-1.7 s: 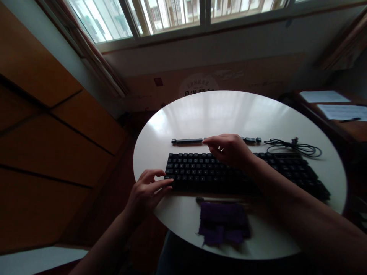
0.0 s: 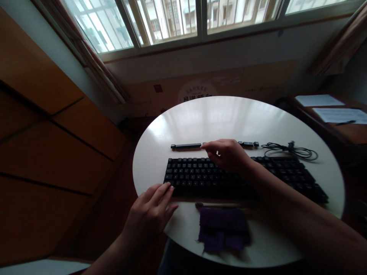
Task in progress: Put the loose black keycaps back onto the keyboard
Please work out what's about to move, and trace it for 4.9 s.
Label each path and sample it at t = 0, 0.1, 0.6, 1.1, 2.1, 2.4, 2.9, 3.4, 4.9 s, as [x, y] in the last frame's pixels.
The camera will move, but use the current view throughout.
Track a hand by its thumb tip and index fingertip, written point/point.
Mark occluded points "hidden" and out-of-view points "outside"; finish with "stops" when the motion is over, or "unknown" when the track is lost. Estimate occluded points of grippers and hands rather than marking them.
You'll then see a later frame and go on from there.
small black keycap: [173, 147] [173, 147] [173, 147] [172, 147] [178, 191] [178, 191] [179, 191] hidden hidden
long black spacebar keycap: [189, 146] [189, 146] [189, 146] [189, 146] [189, 146] [189, 146] [189, 146] [189, 146] [197, 176]
left hand: [174, 203]/[175, 189] [173, 205]/[174, 188] [163, 155]/[166, 150] [173, 148]/[174, 147] [174, 193]/[182, 189] [174, 194]/[182, 191] [175, 200]/[178, 191] [177, 202]/[179, 189] [188, 179]/[194, 172]
right hand: [209, 152]/[201, 149] [209, 152]/[201, 149] [209, 152]/[201, 149] [210, 151]/[201, 148] [210, 151]/[202, 148] [211, 151]/[202, 148] [211, 151]/[203, 147] [212, 148]/[204, 145] [209, 182]/[204, 180]

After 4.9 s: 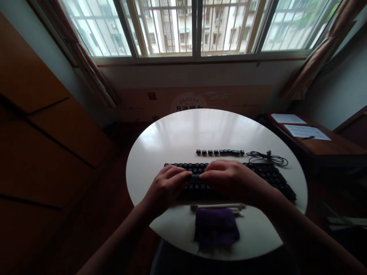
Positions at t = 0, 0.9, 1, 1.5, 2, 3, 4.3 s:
long black spacebar keycap: [196, 177] [198, 191] stops
left hand: [186, 181]/[192, 174] [181, 193]/[187, 190] [181, 194]/[187, 191] [183, 193]/[188, 191] [182, 194]/[187, 192] [183, 193]/[187, 191] [182, 192]/[187, 188]
right hand: [206, 182]/[201, 180] [213, 194]/[213, 193] [212, 194]/[212, 193] [213, 193]/[213, 196] [213, 193]/[212, 193] [214, 193]/[211, 192] [212, 193]/[210, 190]

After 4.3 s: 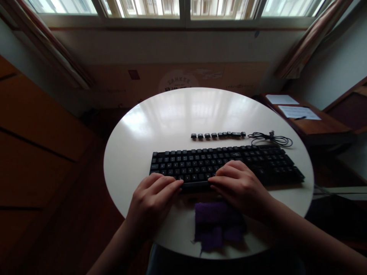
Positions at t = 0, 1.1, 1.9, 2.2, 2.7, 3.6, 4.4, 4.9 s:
small black keycap: [194, 137] [194, 137] [194, 137] [194, 137] [194, 137] [194, 137] [193, 135] [224, 178]
left hand: [176, 188]/[182, 182] [182, 192]/[184, 185] [180, 187]/[185, 185] [179, 188]/[185, 185] [178, 188]/[185, 185] [180, 191]/[186, 188] [182, 196]/[186, 187] [165, 110]/[168, 127]
right hand: [214, 185]/[210, 182] [215, 184]/[209, 182] [213, 184]/[207, 183] [215, 185]/[208, 182] [216, 187]/[208, 183] [209, 139]/[204, 139] [194, 137]/[193, 136] [230, 184]/[227, 185]

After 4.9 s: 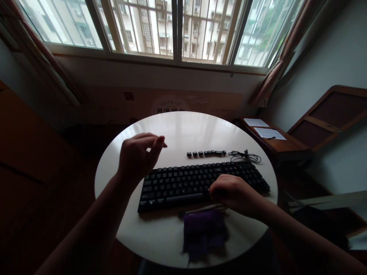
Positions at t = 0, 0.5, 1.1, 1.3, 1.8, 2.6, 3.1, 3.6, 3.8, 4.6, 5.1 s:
small black keycap: [189, 154] [189, 154] [189, 154] [189, 154] [189, 154] [188, 153] [208, 167] [217, 191] stops
left hand: [165, 137]/[165, 149] [156, 127]/[160, 139] [163, 133]/[160, 145] [163, 133]/[157, 145] [164, 135]/[156, 145] stops
right hand: [214, 196]/[212, 198] [212, 195]/[211, 199] [211, 198]/[208, 200] [216, 204]/[205, 199] [227, 205]/[206, 195] [189, 155]/[188, 153] [208, 171]/[205, 169] [220, 196]/[215, 193] [219, 196]/[219, 197] [215, 183]/[214, 187] [197, 156]/[195, 152]

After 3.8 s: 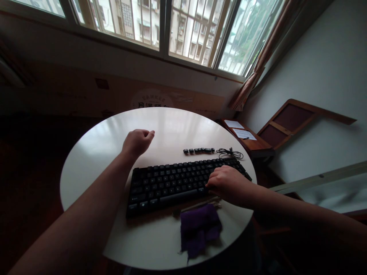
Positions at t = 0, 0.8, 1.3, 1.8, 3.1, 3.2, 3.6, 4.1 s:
small black keycap: [186, 151] [186, 151] [185, 152] [204, 163] [213, 185] stops
right hand: [211, 191]/[212, 192] [208, 180]/[207, 183] [187, 154]/[185, 150] [206, 167]/[202, 165] [216, 188]/[216, 189] [217, 188]/[215, 188] [216, 188]/[215, 189] [216, 188]/[217, 191]

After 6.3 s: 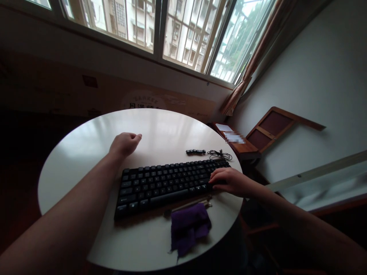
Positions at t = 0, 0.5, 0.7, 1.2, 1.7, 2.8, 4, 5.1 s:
small black keycap: [188, 152] [188, 152] [188, 152] [188, 152] [188, 152] [206, 166] [215, 183] [215, 184]
right hand: [214, 188]/[210, 186] [213, 187]/[209, 186] [211, 187]/[208, 187] [216, 190]/[207, 184] [218, 187]/[207, 184] [209, 170]/[205, 169] [219, 185]/[217, 186] [196, 156]/[194, 155]

